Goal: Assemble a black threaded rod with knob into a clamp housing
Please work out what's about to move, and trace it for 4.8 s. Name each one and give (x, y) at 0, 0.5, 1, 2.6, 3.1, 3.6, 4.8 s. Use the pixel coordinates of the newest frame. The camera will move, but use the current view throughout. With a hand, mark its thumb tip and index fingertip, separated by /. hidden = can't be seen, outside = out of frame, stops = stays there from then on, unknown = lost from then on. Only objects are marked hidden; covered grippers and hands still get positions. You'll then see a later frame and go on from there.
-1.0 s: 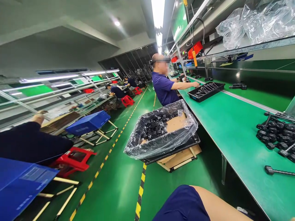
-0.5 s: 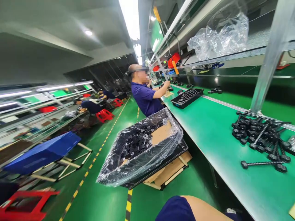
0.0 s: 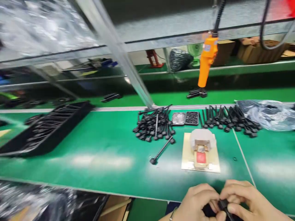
black threaded rod with knob: (228, 212) outside outside (236, 115) hidden hidden hidden
black threaded rod with knob: (162, 151) (162, 151) (162, 151) hidden hidden hidden (218, 209)
small black O-ring: (235, 159) (235, 159) (235, 159) (235, 159) (234, 154) (240, 176) hidden
left hand: (224, 216)/(223, 206) (228, 207)/(228, 207) (229, 209)/(229, 203) unknown

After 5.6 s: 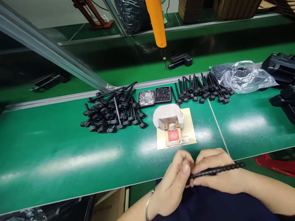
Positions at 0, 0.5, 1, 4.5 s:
black threaded rod with knob: (212, 171) (226, 176) (206, 191) (227, 189)
left hand: (187, 168)/(193, 168) (198, 167)/(193, 156) (194, 169)/(199, 161) (207, 211)/(193, 169)
right hand: (195, 184)/(192, 178) (199, 167)/(196, 164) (198, 180)/(194, 161) (213, 162)/(204, 156)

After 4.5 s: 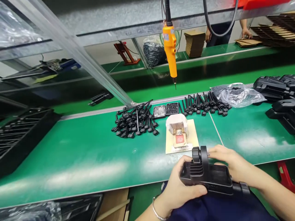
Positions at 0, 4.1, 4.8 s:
black threaded rod with knob: (224, 184) (200, 180) (199, 179)
black plastic clamp housing: (206, 174) (184, 180) (185, 179)
left hand: (205, 194)/(195, 166) (175, 188)/(174, 170) (177, 188)/(179, 170)
right hand: (212, 162)/(205, 159) (222, 183)/(214, 173) (217, 182)/(215, 173)

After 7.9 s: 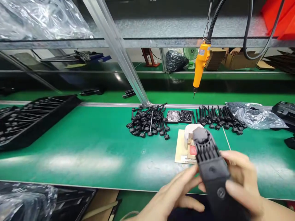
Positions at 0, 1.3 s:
black plastic clamp housing: (216, 175) (207, 140)
left hand: outside/(202, 168) (209, 154)/(204, 133)
right hand: (210, 185)/(219, 160) (225, 127)/(219, 121)

